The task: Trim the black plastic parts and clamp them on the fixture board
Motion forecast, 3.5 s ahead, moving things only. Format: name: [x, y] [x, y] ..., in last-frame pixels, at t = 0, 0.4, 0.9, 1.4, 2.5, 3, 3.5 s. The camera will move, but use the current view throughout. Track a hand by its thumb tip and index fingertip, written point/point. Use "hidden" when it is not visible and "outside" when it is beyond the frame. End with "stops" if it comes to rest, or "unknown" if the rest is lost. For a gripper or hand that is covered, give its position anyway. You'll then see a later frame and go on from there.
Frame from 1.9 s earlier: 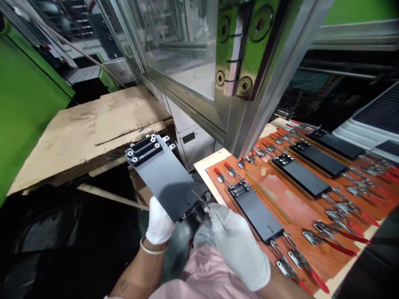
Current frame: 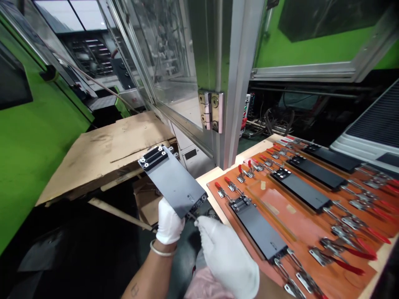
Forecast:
black plastic housing: [174, 182] [175, 184] [194, 199] [202, 200] [212, 199] stops
thin metal trimming tool: [192, 217] [194, 218] [209, 224] [218, 222] [220, 221] [218, 232] [215, 223]
left hand: [186, 202]/[190, 197] [190, 199]/[195, 199] [200, 221]/[200, 215] [211, 221]/[208, 219] [219, 220]/[221, 209] [220, 221]/[221, 221] [220, 221]/[226, 220]
right hand: [204, 228]/[197, 220] [210, 229]/[201, 219] [233, 224]/[220, 226] [239, 224]/[232, 233] [242, 225]/[234, 232] [242, 230]/[234, 237] [237, 225]/[224, 227]

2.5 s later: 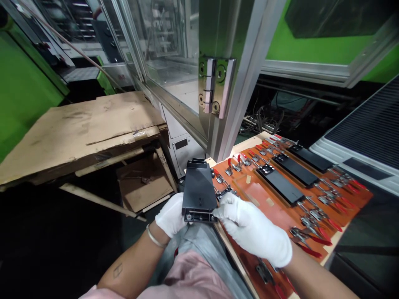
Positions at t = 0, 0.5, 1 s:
thin metal trimming tool: [206, 213] [203, 224] [201, 215]
left hand: [205, 212]/[208, 202] [206, 213]/[206, 213] [206, 214]/[211, 212]
right hand: [227, 218]/[219, 224] [227, 223]/[218, 229] [223, 218]/[209, 220]

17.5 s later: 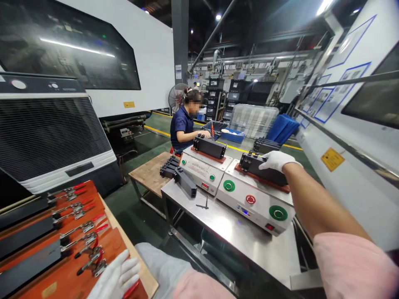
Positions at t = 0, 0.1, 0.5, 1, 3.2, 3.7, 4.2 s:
thin metal trimming tool: hidden hidden [271, 220] hidden [248, 140] [247, 136] [208, 209]
black T-shaped plastic sprue: [205, 205] [205, 205] [205, 205] [205, 205] [253, 139] hidden hidden
right hand: [261, 166]/[263, 160] [257, 165]/[260, 160] [277, 225]/[278, 216] [277, 231]/[281, 219] [248, 145]/[250, 150] [246, 139]/[248, 144] [217, 212]/[213, 211]

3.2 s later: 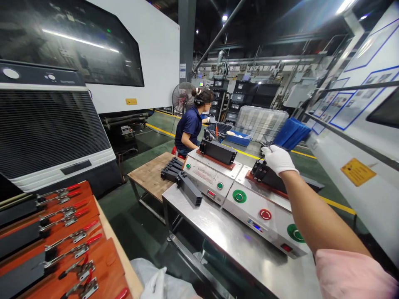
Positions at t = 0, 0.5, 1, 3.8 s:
thin metal trimming tool: [262, 145] [262, 140] [213, 219] hidden
black plastic housing: [218, 152] [218, 152] [218, 152] outside
right hand: [262, 149]/[263, 155] [261, 144]/[262, 149] [223, 223]/[218, 221] outside

